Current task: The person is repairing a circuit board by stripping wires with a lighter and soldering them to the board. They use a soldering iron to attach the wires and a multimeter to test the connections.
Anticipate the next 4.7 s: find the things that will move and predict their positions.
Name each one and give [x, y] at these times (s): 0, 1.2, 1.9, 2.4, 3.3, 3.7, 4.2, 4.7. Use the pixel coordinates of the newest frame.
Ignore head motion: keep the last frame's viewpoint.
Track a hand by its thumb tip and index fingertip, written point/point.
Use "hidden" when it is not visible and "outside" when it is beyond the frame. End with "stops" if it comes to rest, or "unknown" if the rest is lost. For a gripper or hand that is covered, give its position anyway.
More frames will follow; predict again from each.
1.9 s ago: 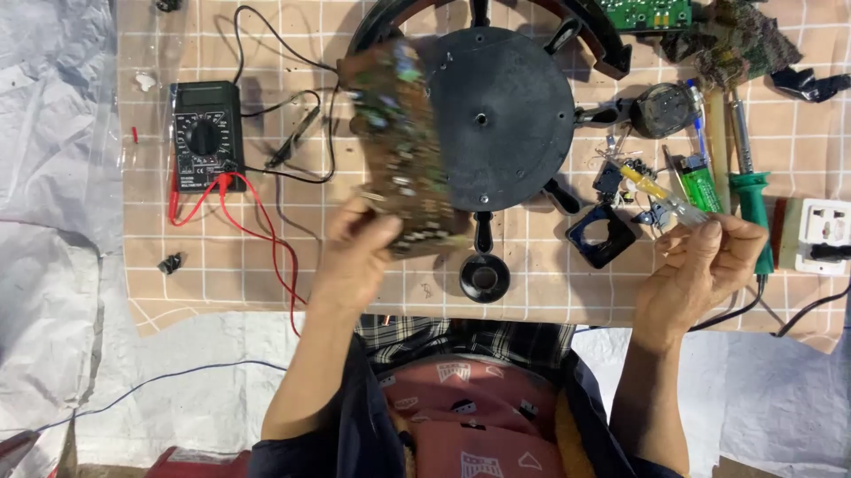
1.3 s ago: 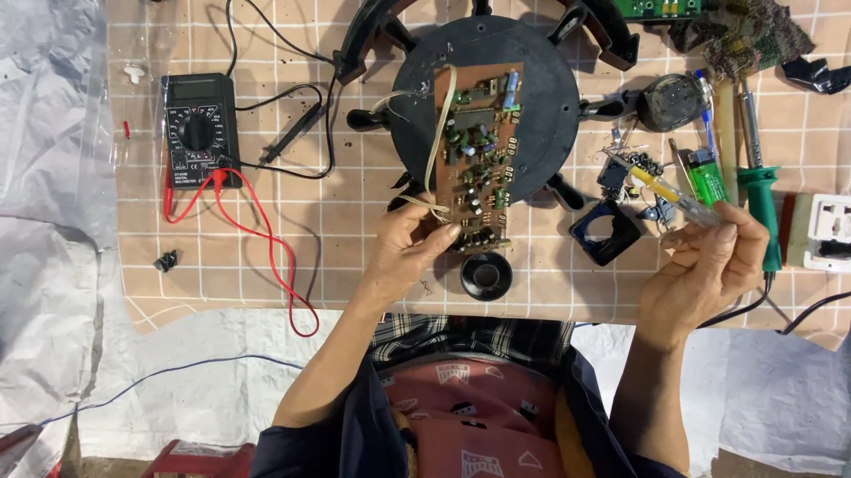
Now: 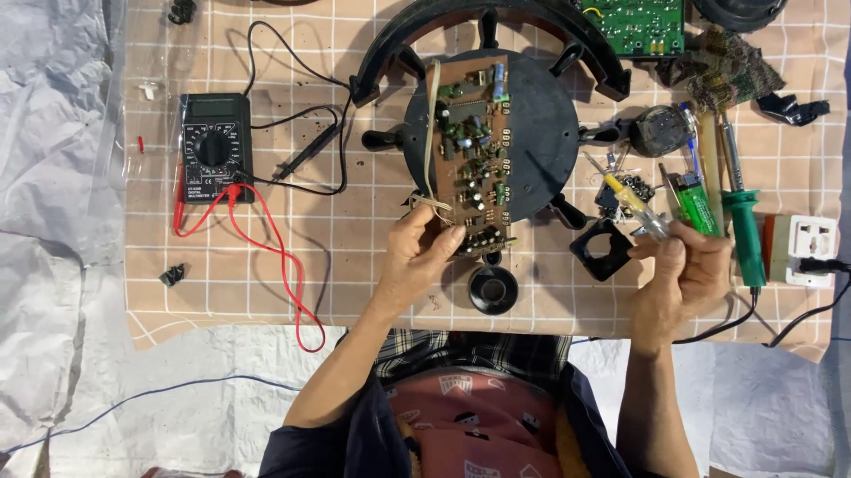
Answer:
brown circuit board: [472, 153] [150, 201] [480, 195] [490, 189] stops
yellow and clear tester screwdriver: [628, 198] [569, 157] stops
beige ribbon wire: [429, 139] hidden [437, 165] [455, 148] [524, 218] [542, 199] [509, 210] [494, 210]
left hand: [463, 231]/[443, 246] [199, 284]/[161, 277] [456, 233]/[446, 218] [449, 206]/[448, 181] [495, 258]/[505, 255] [527, 271]/[524, 276] [511, 263]/[507, 275] [506, 269]/[504, 270]
right hand: [678, 236]/[675, 233] [625, 223]/[620, 219] [574, 251]/[567, 254] [574, 250]/[569, 254] [542, 273]/[533, 254] [539, 265]/[531, 257] [511, 302]/[519, 275] [506, 282]/[514, 270]

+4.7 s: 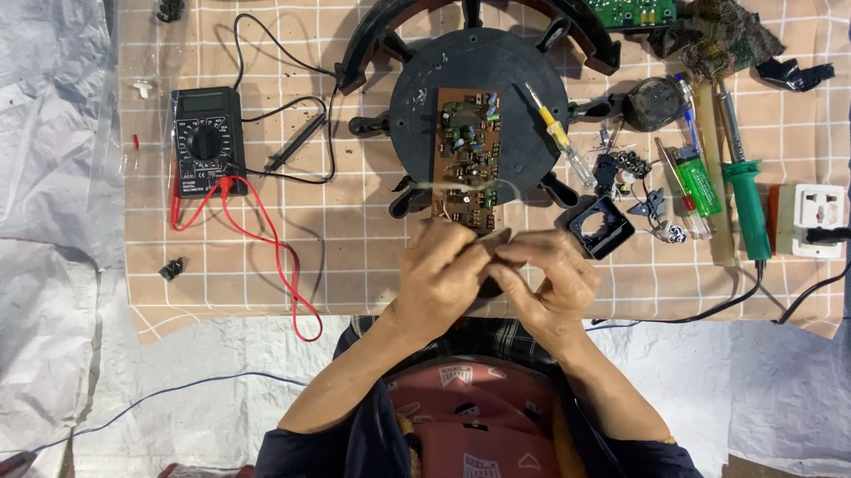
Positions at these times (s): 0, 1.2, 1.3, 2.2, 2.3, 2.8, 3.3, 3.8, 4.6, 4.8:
green lighter: [698, 183] [698, 183] [698, 183] [698, 183] [698, 183] [698, 183] [698, 183] [698, 183] [701, 174] [645, 207]
beige ribbon wire: [479, 187] [443, 214] [442, 214] [399, 176] [399, 176] [400, 173] stops
left hand: [494, 248]/[492, 248] [313, 184]/[231, 159] [367, 195]/[311, 162] [497, 212]/[497, 215] [498, 211]/[495, 214] [501, 218]/[499, 223] [494, 216]/[494, 218] [491, 212]/[493, 217] [476, 202]/[480, 208] [481, 202]/[483, 205]
right hand: [492, 259]/[500, 246] [501, 212]/[509, 207] [499, 209]/[506, 208] [505, 213]/[509, 215] [505, 213]/[509, 215] [505, 213]/[511, 213] [500, 219]/[508, 221] [507, 211]/[509, 218] [706, 174]/[707, 147] [664, 195]/[663, 179]

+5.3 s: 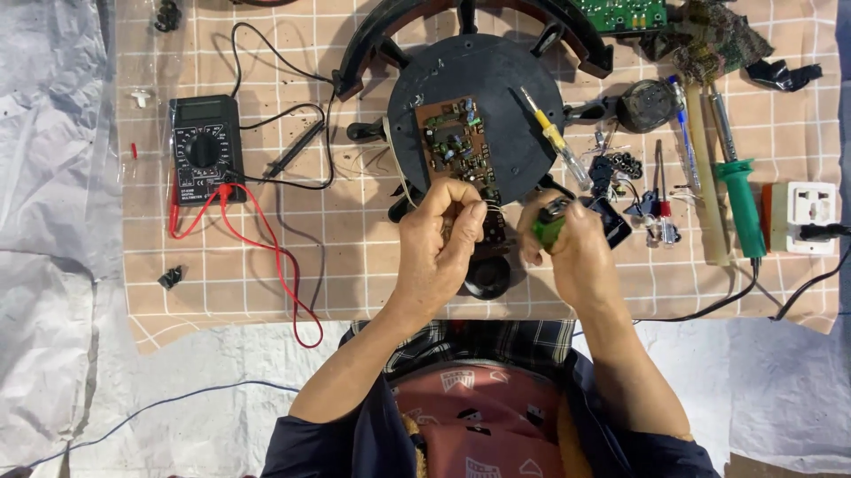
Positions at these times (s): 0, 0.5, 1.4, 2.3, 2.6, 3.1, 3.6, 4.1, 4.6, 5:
green lighter: [549, 223] [524, 225] [552, 205] [545, 209] [535, 223] [526, 225] [527, 229] [523, 221] stops
right hand: [579, 212]/[534, 211] [530, 202]/[502, 228] [525, 229]/[526, 205] [555, 199]/[529, 210] [557, 204]/[522, 222] [537, 202]/[505, 214] [532, 195]/[514, 214] [528, 189]/[504, 212] [523, 203]/[508, 228] [526, 205]/[506, 224]

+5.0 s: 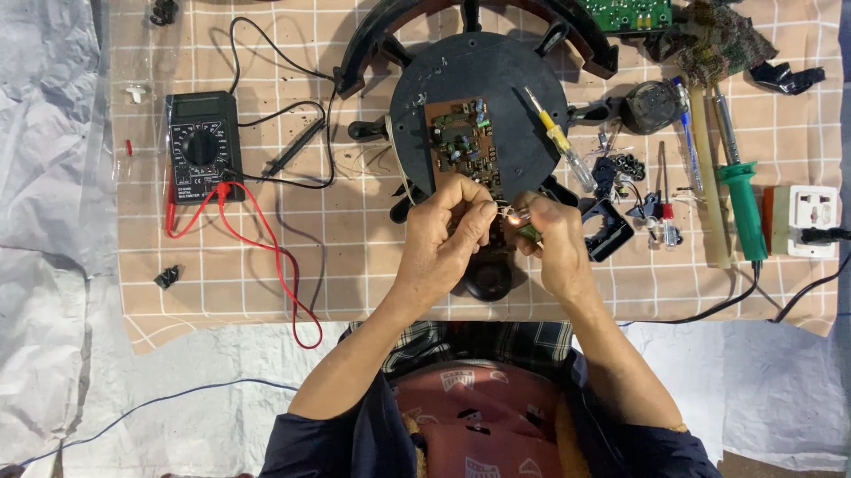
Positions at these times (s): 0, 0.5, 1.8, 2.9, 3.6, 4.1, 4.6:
green lighter: [527, 226] [551, 230] [632, 202] [577, 204] [538, 222] [524, 221] [561, 225]
right hand: [530, 205]/[509, 224] [509, 217]/[516, 209] [576, 200]/[578, 187] [550, 203]/[549, 190] [538, 201]/[514, 228] [531, 197]/[511, 222] [513, 214]/[517, 201]

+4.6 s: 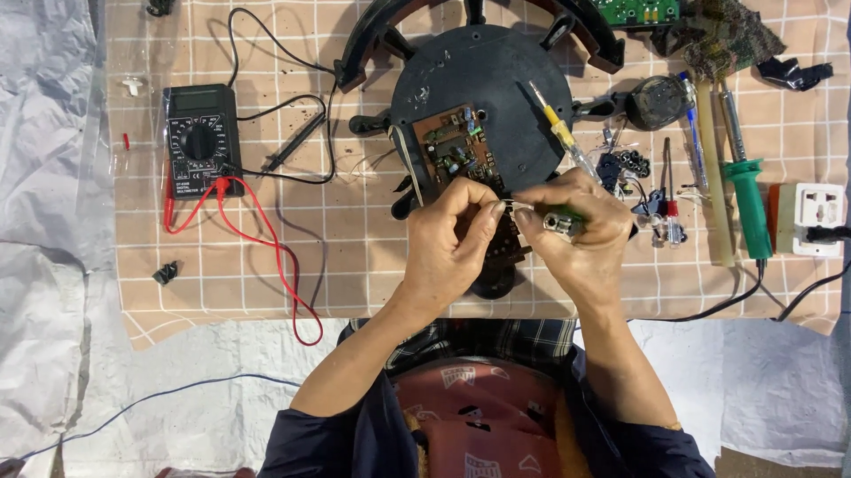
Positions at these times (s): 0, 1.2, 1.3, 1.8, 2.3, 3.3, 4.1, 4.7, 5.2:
green lighter: [564, 222] [653, 200] [603, 211] [567, 218] [550, 215] [523, 225] [521, 226] [564, 243] [662, 206]
left hand: [499, 199]/[499, 210] [501, 206]/[494, 220] [505, 210]/[503, 224] [501, 206]/[501, 220] [500, 209]/[500, 220] [501, 220]/[500, 231] [501, 220]/[497, 231] [501, 222]/[498, 236] [497, 220]/[483, 240]
right hand: [514, 210]/[519, 198] [609, 174]/[593, 194] [544, 216]/[553, 194] [506, 223]/[521, 210] [570, 199]/[531, 208] [533, 208]/[512, 222] [526, 204]/[504, 233] [514, 217]/[516, 206] [638, 176]/[630, 178]

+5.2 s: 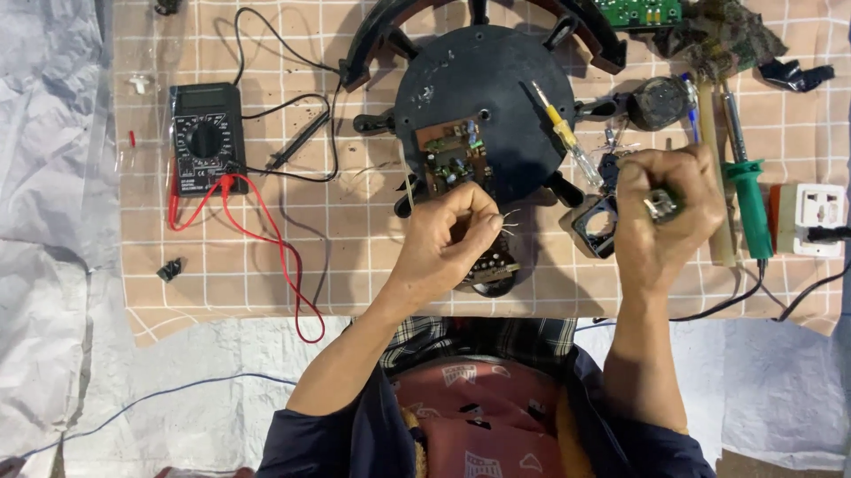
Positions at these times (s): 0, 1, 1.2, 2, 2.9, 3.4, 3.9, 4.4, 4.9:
green lighter: [662, 203] [585, 238] [638, 235] [722, 247] [695, 220] stops
beige ribbon wire: [406, 173] [407, 188] [407, 196] [430, 200] [410, 180] [411, 165] [413, 173] stops
left hand: [499, 216]/[485, 237] [516, 230]/[519, 232] [500, 229]/[506, 234] [456, 242]/[458, 236] [459, 226]/[460, 229] [460, 207]/[461, 212] [487, 223]/[486, 229] [503, 226]/[498, 236] [497, 224]/[493, 232]
right hand: [638, 174]/[631, 176] [526, 219]/[529, 221] [594, 207]/[595, 209] [698, 234]/[746, 223] [546, 279]/[540, 278] [620, 443]/[622, 439] [520, 241]/[523, 213] [523, 219]/[516, 222] [505, 238]/[508, 243]

